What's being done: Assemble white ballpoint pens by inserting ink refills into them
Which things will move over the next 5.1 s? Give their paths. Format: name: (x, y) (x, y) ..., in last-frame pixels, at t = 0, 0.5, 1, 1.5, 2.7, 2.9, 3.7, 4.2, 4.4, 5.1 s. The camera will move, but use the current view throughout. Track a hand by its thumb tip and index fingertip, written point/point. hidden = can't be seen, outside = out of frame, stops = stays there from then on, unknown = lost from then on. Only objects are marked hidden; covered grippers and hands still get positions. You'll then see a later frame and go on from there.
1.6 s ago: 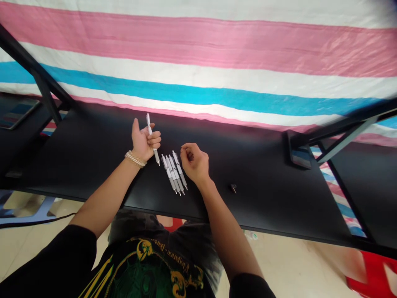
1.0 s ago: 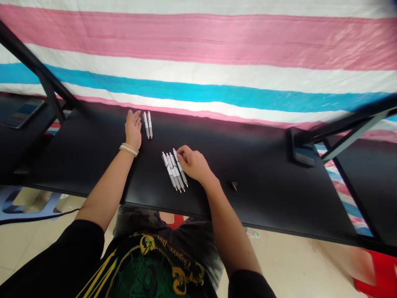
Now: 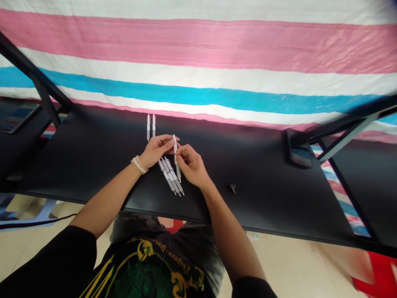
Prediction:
white ballpoint pen with grey grip: (177, 157) (171, 141) (171, 139) (173, 140) (172, 141) (170, 136) (170, 138) (173, 142) stops
left hand: (173, 139)/(177, 138) (165, 130)/(166, 131) (163, 129)/(163, 131) (163, 129)/(164, 132) (166, 131)/(166, 133) (158, 126)/(159, 129) (159, 127)/(161, 128) (166, 131)/(166, 133) stops
right hand: (176, 155)/(178, 156) (184, 145)/(179, 150) (186, 145)/(182, 145) (189, 144)/(188, 140) (180, 150)/(177, 145) (185, 148)/(182, 144) (182, 148)/(179, 143) (183, 151)/(180, 141) (183, 150)/(182, 143) (185, 148)/(186, 142)

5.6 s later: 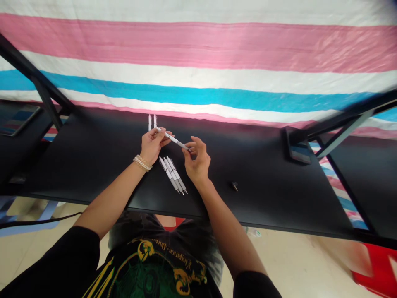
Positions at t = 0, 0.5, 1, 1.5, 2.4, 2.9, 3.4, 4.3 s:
white ballpoint pen with grey grip: (174, 140) (174, 140) (174, 141) (170, 144) (157, 147) (154, 147) stops
left hand: (165, 128)/(166, 131) (165, 128)/(166, 131) (166, 129)/(166, 132) (166, 129)/(166, 131) (144, 122)/(154, 130) (131, 120)/(155, 123) (130, 121)/(157, 124) (134, 119)/(159, 123)
right hand: (186, 149)/(191, 138) (182, 151)/(194, 136) (180, 150)/(193, 138) (182, 149)/(187, 143) (173, 156)/(176, 148) (178, 152)/(179, 149) (179, 152)/(179, 150) (180, 152)/(178, 153)

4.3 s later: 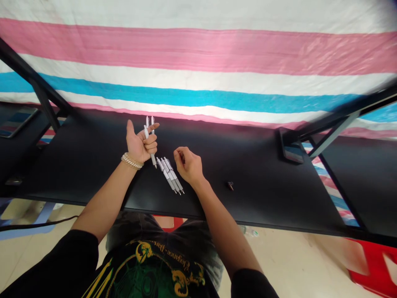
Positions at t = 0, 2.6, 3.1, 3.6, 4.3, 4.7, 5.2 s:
white ballpoint pen with grey grip: (151, 147) hidden (142, 127) (147, 127) (142, 128) (142, 124) (142, 124)
white ballpoint pen with grey grip: (175, 175) (175, 175) (175, 175) (175, 175) (170, 169) (175, 168) (179, 158)
right hand: (177, 152)/(176, 153) (300, 154)/(301, 159) (293, 156)/(300, 157) (296, 160)/(300, 158) (167, 178)/(166, 164) (172, 178)/(169, 171) (181, 162)/(179, 156)

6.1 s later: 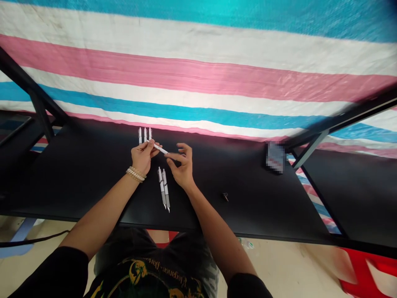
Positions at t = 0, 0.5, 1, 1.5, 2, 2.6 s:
right hand: (167, 157)/(170, 149) (170, 158)/(169, 157) (171, 160)/(170, 154) (172, 156)/(168, 152) (175, 154)/(170, 151) (175, 158)/(173, 151)

